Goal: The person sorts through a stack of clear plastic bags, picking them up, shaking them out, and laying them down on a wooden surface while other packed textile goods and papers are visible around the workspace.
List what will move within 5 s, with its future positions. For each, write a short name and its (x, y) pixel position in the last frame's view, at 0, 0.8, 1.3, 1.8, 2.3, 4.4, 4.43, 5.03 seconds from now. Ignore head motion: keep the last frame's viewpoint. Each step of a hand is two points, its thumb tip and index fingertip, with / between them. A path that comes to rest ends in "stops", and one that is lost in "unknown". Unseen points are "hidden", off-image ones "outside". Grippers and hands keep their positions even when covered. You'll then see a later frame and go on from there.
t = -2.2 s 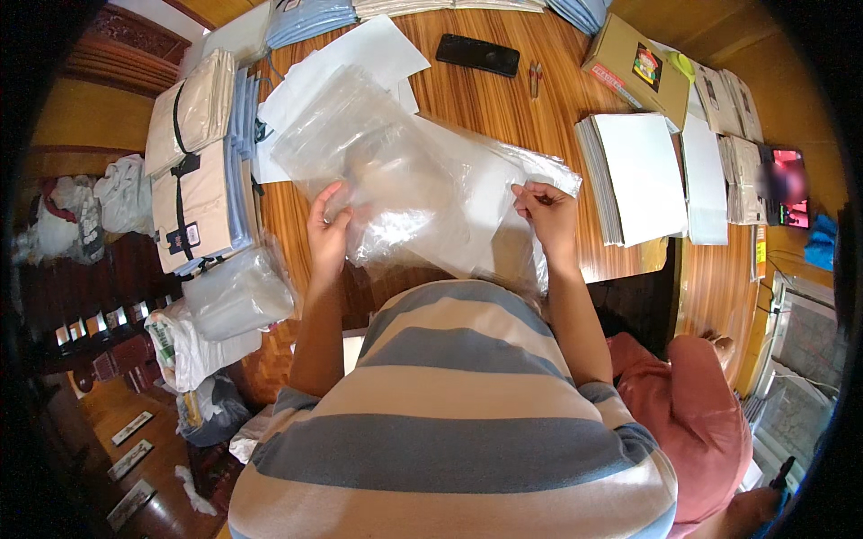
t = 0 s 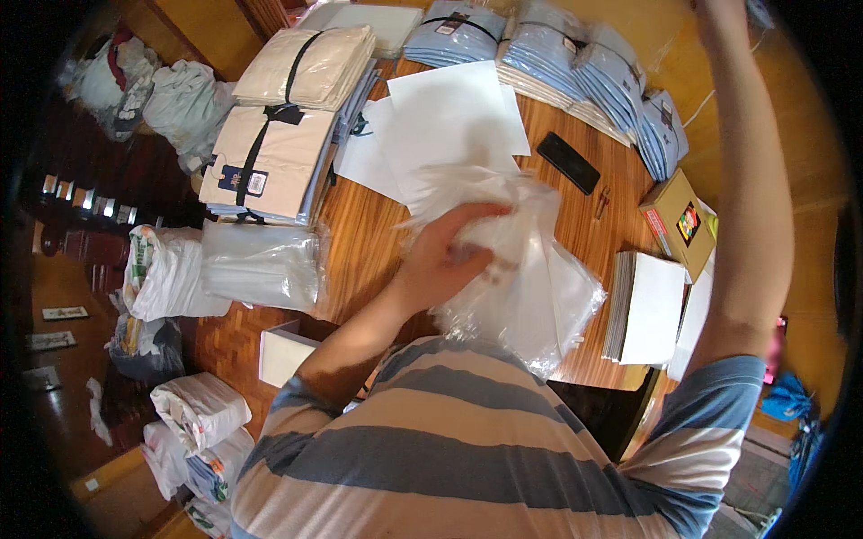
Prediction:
bunch of clear plastic bags: (488, 256) (481, 274) (485, 273) (484, 255) (488, 247) (472, 250) (472, 250) (463, 244)
clear plastic bag: hidden (513, 228) (497, 236) hidden hidden hidden hidden hidden
left hand: (486, 255)/(500, 210) (451, 243)/(470, 238) (456, 261)/(466, 246) (430, 262)/(414, 207) (447, 228)/(425, 176) (449, 192)/(435, 189) (450, 190)/(436, 187) (424, 259)/(418, 234)

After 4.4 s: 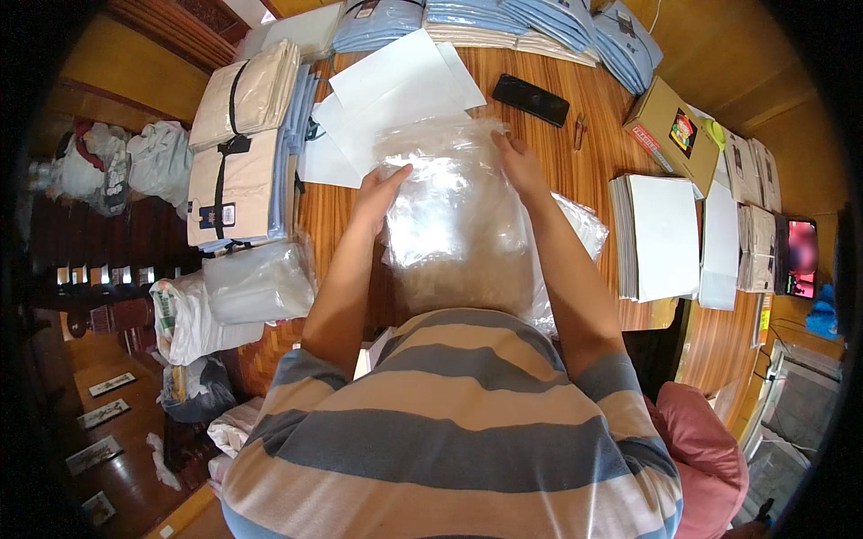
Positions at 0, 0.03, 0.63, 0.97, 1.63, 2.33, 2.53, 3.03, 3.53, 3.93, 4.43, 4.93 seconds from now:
bunch of clear plastic bags: (453, 216) (453, 216) (439, 212) (406, 212) (385, 224) (339, 257) (332, 268) (337, 261) (348, 259) (348, 257) (356, 251) (555, 212)
clear plastic bag: hidden hidden (543, 241) (524, 241) (514, 238) (449, 65) (383, 13) (415, 1) outside outside outside outside
white and tan paper sheet: hidden hidden hidden (515, 238) (511, 233) (455, 74) (391, 21) (406, 24) (361, 14) (352, 95) stops
left hand: (409, 165)/(401, 165) (410, 163)/(401, 164) (405, 238)/(394, 215) (375, 243)/(372, 221) (338, 241)/(334, 222) (272, 262)/(264, 239) (267, 281)/(256, 259) (283, 266)/(275, 246) (302, 264)/(293, 243) (309, 256)/(301, 236) (348, 251)/(346, 229) (525, 180)/(549, 164)
right hand: (488, 143)/(495, 149) (481, 141)/(491, 145) (503, 235)/(516, 236) (558, 257)/(570, 269) (576, 239)/(577, 243) outside outside outside outside outside unknown

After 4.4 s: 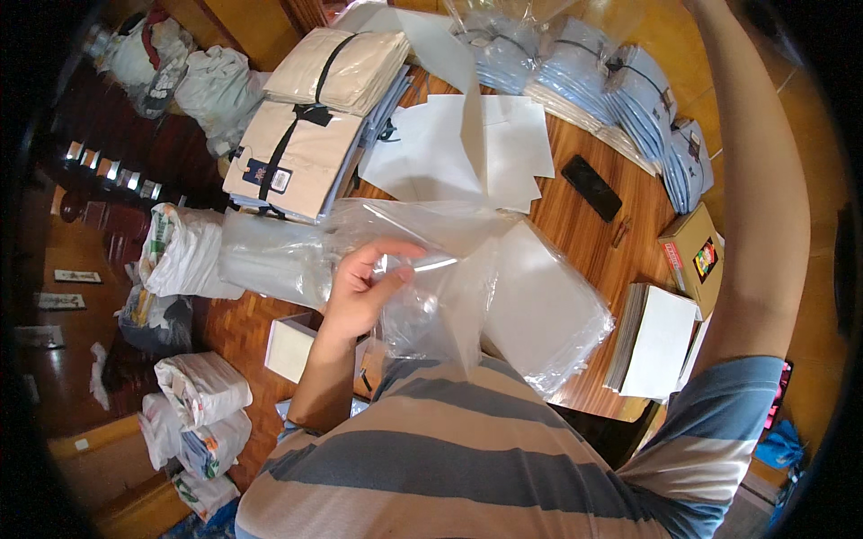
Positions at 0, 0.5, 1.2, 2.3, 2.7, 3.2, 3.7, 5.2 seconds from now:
bunch of clear plastic bags: (415, 276) (594, 303) (510, 298) (526, 281) (511, 270) (508, 272) (501, 271) (379, 216)
clear plastic bag: (539, 27) (695, 99) (606, 214) (546, 266) hidden hidden hidden hidden
white and tan paper sheet: (458, 88) (458, 88) (458, 88) (458, 88) (458, 88) (431, 74) (449, 57) (489, 177)
left hand: (407, 273)/(415, 252) (580, 268)/(604, 263) (498, 262)/(512, 266) (497, 274)/(486, 232) (512, 284)/(499, 240) (506, 287)/(491, 243) (509, 288)/(500, 245) (326, 137)/(321, 71)

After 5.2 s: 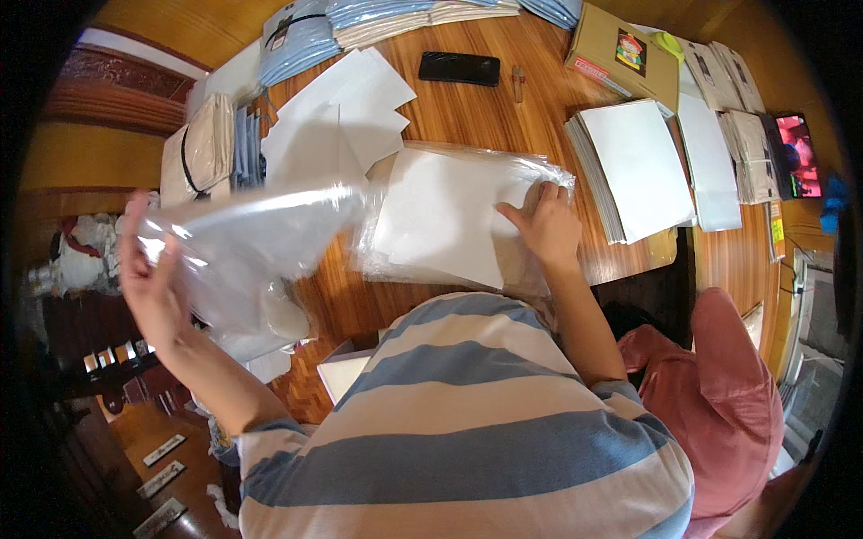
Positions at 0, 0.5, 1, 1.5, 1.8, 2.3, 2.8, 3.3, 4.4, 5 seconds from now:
bunch of clear plastic bags: (249, 249) (344, 213) (345, 250) (284, 362) (336, 335) (348, 397) (331, 373) (320, 381) (412, 183) (427, 209)
clear plastic bag: (465, 218) (479, 219) (483, 217) (437, 224) (428, 225) (414, 227) (468, 188) (316, 115) (394, 18) (424, 179)
white and tan paper sheet: (452, 218) (474, 219) (482, 217) (444, 211) (452, 200) (465, 181) (478, 163) (329, 113) (243, 144) (243, 144)
left hand: (168, 236)/(138, 201) (285, 229)/(269, 203) (297, 280)/(283, 253) (273, 339)/(252, 311) (307, 327)/(276, 306) (314, 394)/(286, 379) (307, 375)/(283, 354) (309, 404)/(285, 388) (394, 211)/(378, 182) (409, 226)/(375, 208)
right hand: (507, 206)/(548, 194) (529, 192)/(537, 195) (549, 191)/(556, 203) (490, 165)/(481, 155) (363, 195)/(360, 185) (346, 208)/(347, 200) (483, 89)/(485, 90) (295, 23)/(320, 39) outside (491, 246)/(490, 252)

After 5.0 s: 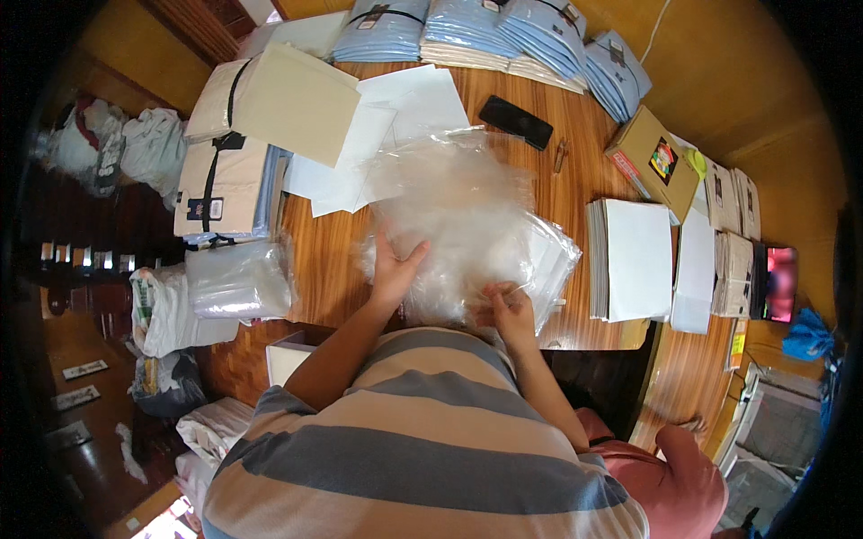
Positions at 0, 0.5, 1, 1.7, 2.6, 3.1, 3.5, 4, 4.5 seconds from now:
bunch of clear plastic bags: (445, 236) (435, 226) (429, 219) (435, 230) (458, 247) (458, 237) (463, 237) (464, 240) (412, 234)
left hand: (422, 246)/(395, 217) (395, 226)/(364, 186) (388, 206)/(367, 181) (397, 212)/(388, 190) (412, 244)/(413, 227) (422, 237)/(423, 224) (425, 229)/(425, 207) (426, 215)/(421, 196) (403, 195)/(407, 177)
right hand: (491, 288)/(487, 294) (494, 204)/(507, 209) (467, 211)/(484, 200) (469, 263)/(473, 248) (512, 283)/(517, 266) (495, 304)/(500, 281) (517, 245)/(524, 256) (510, 245)/(507, 254) (479, 278)/(493, 270)

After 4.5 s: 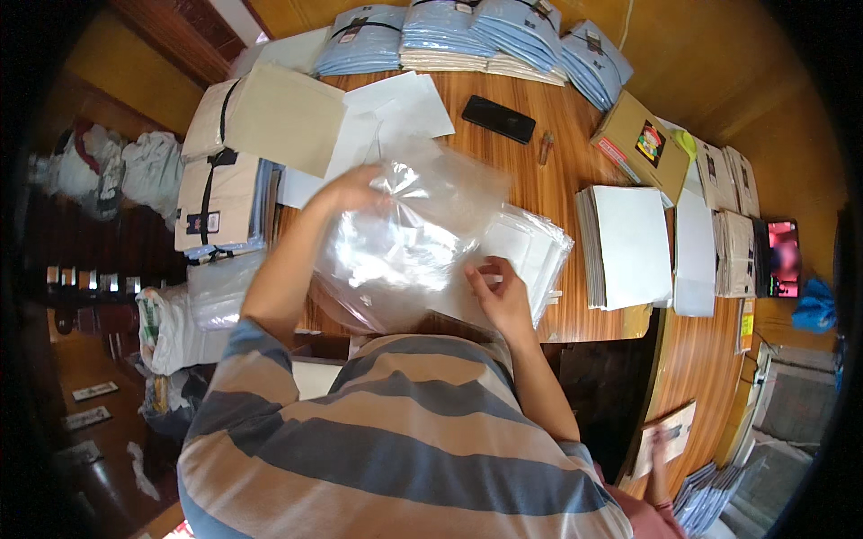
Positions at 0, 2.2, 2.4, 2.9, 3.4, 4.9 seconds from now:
bunch of clear plastic bags: (405, 236) (441, 269) (439, 270) (434, 280) (432, 269) (429, 272)
left hand: (393, 198)/(398, 181) (475, 221)/(485, 200) (414, 225)/(428, 198) (430, 262)/(444, 242) (366, 244)/(370, 225) (377, 246)/(375, 240)
right hand: (471, 273)/(486, 266) (487, 236)/(505, 214) (498, 246)/(503, 236) (463, 263)/(455, 228) (465, 233)/(470, 204) (499, 271)/(524, 252)

